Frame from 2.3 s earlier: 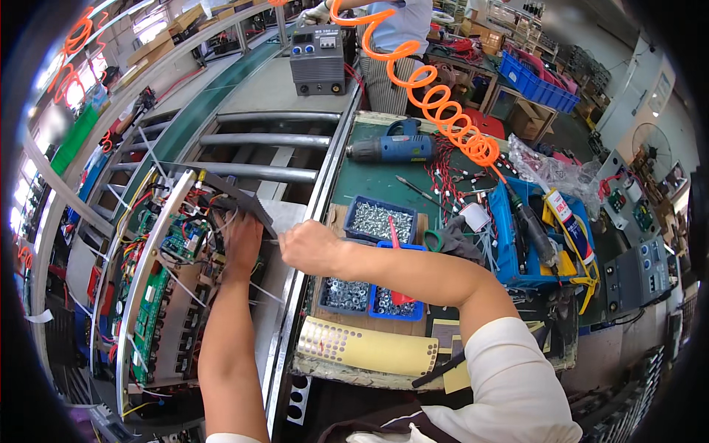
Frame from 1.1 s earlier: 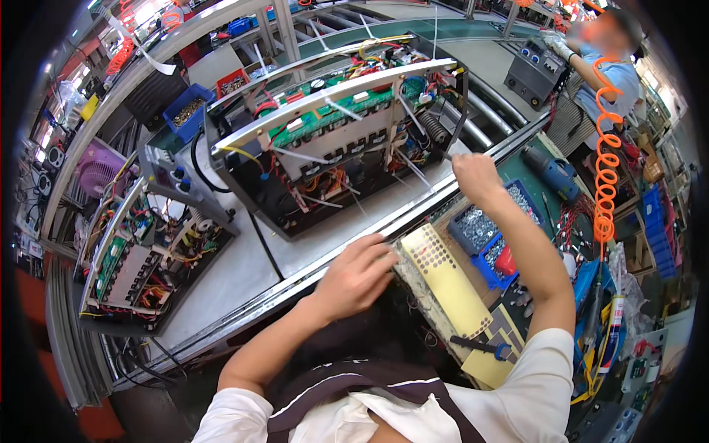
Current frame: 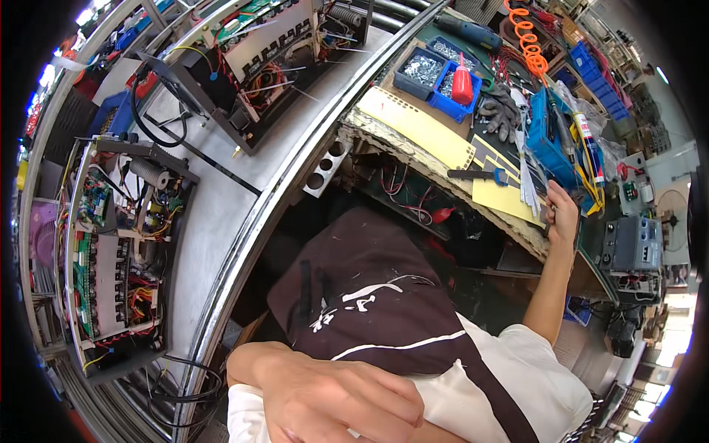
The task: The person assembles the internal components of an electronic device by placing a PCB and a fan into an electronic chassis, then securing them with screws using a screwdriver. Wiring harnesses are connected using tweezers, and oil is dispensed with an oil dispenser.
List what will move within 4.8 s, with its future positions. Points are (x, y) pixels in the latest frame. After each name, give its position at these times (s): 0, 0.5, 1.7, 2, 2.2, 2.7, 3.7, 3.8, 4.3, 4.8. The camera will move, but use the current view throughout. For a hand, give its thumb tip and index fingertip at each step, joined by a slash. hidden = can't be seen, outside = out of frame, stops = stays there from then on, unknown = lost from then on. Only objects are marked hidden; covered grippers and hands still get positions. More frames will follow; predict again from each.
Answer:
red squeeze bottle: (462, 83) (462, 83) (462, 83) (462, 83) (478, 75) (492, 65) (206, 160) (200, 179) (197, 175) (210, 155)
open electronic chassis with circuit boards: (122, 257) (122, 257) (122, 257) (122, 257) (130, 242) (132, 256) (129, 261) (128, 265) (133, 265) (134, 270)
left hand: outside outside (74, 370)/(69, 353) (78, 362)/(80, 351) (70, 345)/(79, 335) (72, 342)/(80, 343) (79, 344)/(80, 347) stops
right hand: (550, 189)/(549, 181) (532, 153)/(548, 138) (515, 138)/(517, 138) (487, 97)/(493, 91) (470, 75)/(488, 66) (487, 64)/(502, 62) (229, 155)/(227, 123) (225, 172)/(211, 150) (216, 164)/(201, 155) (214, 153)/(218, 133)

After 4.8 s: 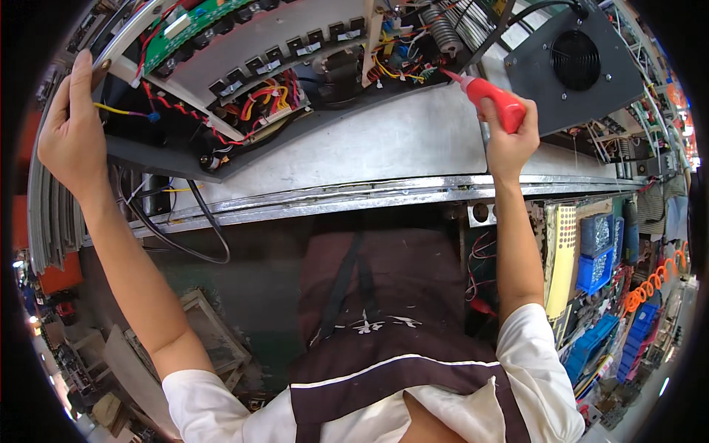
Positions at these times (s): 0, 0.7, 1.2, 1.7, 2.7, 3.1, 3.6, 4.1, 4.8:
red squeeze bottle: (493, 102) (480, 92) (442, 73) (497, 107) (582, 164) (614, 109) (587, 22) (538, 68) (511, 61)
open electronic chassis with circuit boards: (282, 64) (272, 56) (268, 57) (289, 46) (301, 102) (295, 77) (293, 36) (279, 37) (258, 33)
left hand: (88, 62)/(89, 62) (69, 76)/(76, 76) (71, 72)/(86, 81) (108, 62)/(95, 90) (92, 213)/(67, 216) (79, 95)/(72, 102) outside/(126, 0) unknown
right hand: (482, 98)/(503, 93) (483, 96)/(497, 89) (437, 75)/(466, 66) (524, 115)/(497, 97) (593, 173)/(563, 137) (622, 124)/(607, 109) (623, 51)/(581, 13) (547, 74)/(570, 68) unknown

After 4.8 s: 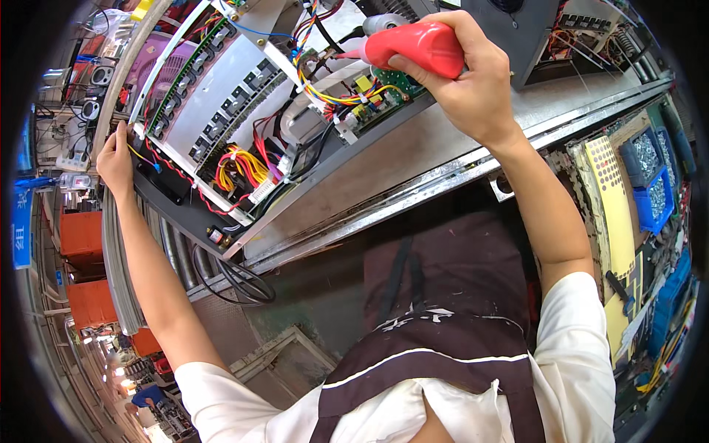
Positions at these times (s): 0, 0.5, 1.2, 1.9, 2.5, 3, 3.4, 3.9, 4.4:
red squeeze bottle: (409, 41) (394, 49) (370, 58) (357, 68) (454, 46) (419, 20) (374, 26) (400, 24) (447, 132)
open electronic chassis with circuit boards: (260, 105) (268, 108) (273, 104) (270, 96) (277, 100) (276, 100) (270, 104) (273, 103) (267, 112)

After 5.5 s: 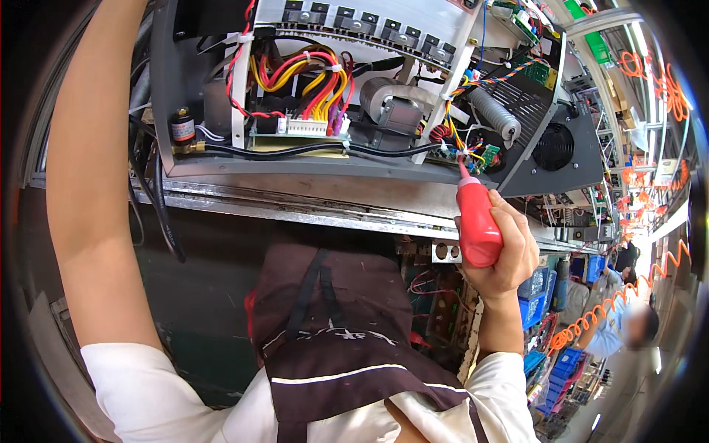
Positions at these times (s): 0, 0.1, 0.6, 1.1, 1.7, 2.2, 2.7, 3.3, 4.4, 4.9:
red squeeze bottle: (476, 217) (476, 215) (541, 239) (532, 216) (529, 216) (531, 239) (493, 193) (494, 199) (463, 207) (487, 166)
open electronic chassis with circuit boards: hidden hidden (342, 63) (304, 36) (308, 28) (315, 46) (327, 51) (331, 51) (339, 61) (344, 62)
right hand: (466, 218)/(496, 203) (466, 215)/(499, 200) (555, 244)/(561, 242) (528, 209)/(542, 210) (518, 208)/(543, 209) (541, 242)/(550, 238) (482, 188)/(512, 183) (474, 194)/(514, 188) (443, 202)/(488, 189) (471, 160)/(504, 151)

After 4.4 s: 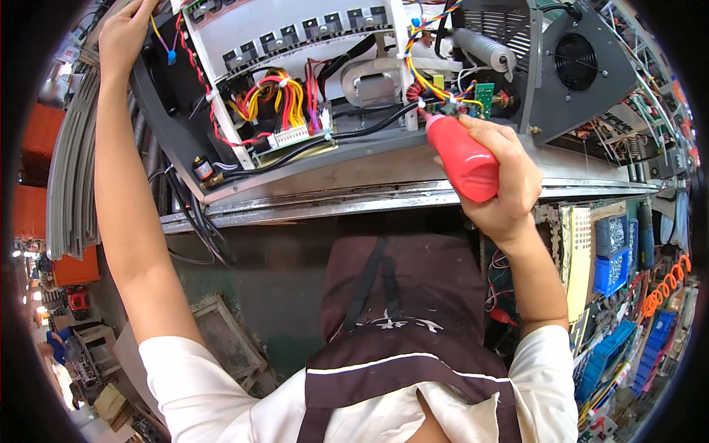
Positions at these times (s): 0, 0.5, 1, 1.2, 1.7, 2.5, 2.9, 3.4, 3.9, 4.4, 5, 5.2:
red squeeze bottle: (461, 155) (467, 100) (558, 152) (548, 142) (537, 161) (494, 231) (462, 207) (407, 185) (406, 182) (409, 176) (416, 181) (412, 190)
open electronic chassis with circuit boards: (327, 61) (330, 60) (327, 57) (324, 55) (324, 71) (359, 103) (342, 115) (340, 119) (341, 117) (337, 119) (334, 121) (329, 123)
left hand: outside outside outside outside (115, 17)/(120, 20) (95, 115)/(104, 104) (97, 108)/(105, 96) (95, 110)/(105, 99) (93, 111)/(104, 100) stops
right hand: (444, 156)/(476, 125) (444, 101)/(477, 76) (587, 156)/(573, 142) (572, 145)/(554, 129) (561, 156)/(545, 143) (520, 224)/(501, 215) (479, 209)/(478, 189) (396, 191)/(426, 168) (395, 188)/(427, 166) (401, 181)/(430, 162) (408, 186)/(435, 166) (407, 195)/(435, 171)

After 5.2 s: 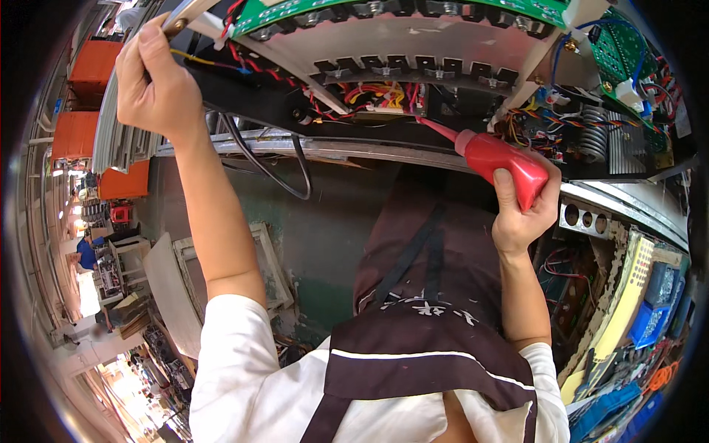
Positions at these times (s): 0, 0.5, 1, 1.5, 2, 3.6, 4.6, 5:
red squeeze bottle: (500, 164) (425, 171) (412, 172) (414, 172) (431, 174) (465, 125) (438, 153) (402, 107)
open electronic chassis with circuit boards: (427, 66) (404, 74) (398, 76) (400, 76) (408, 80) (422, 58) stops
left hand: (149, 27)/(162, 18) (158, 21)/(174, 11) (158, 19)/(175, 10) (160, 17)/(175, 10) (159, 19)/(174, 10) (364, 90)/(381, 96) (337, 141)/(350, 135) (341, 146)/(351, 143)
right hand: (494, 167)/(527, 150) (427, 174)/(437, 154) (418, 174)/(420, 154) (419, 176)/(419, 156) (435, 178)/(439, 158) (452, 124)/(486, 100) (435, 159)/(456, 118) (396, 110)/(399, 69)

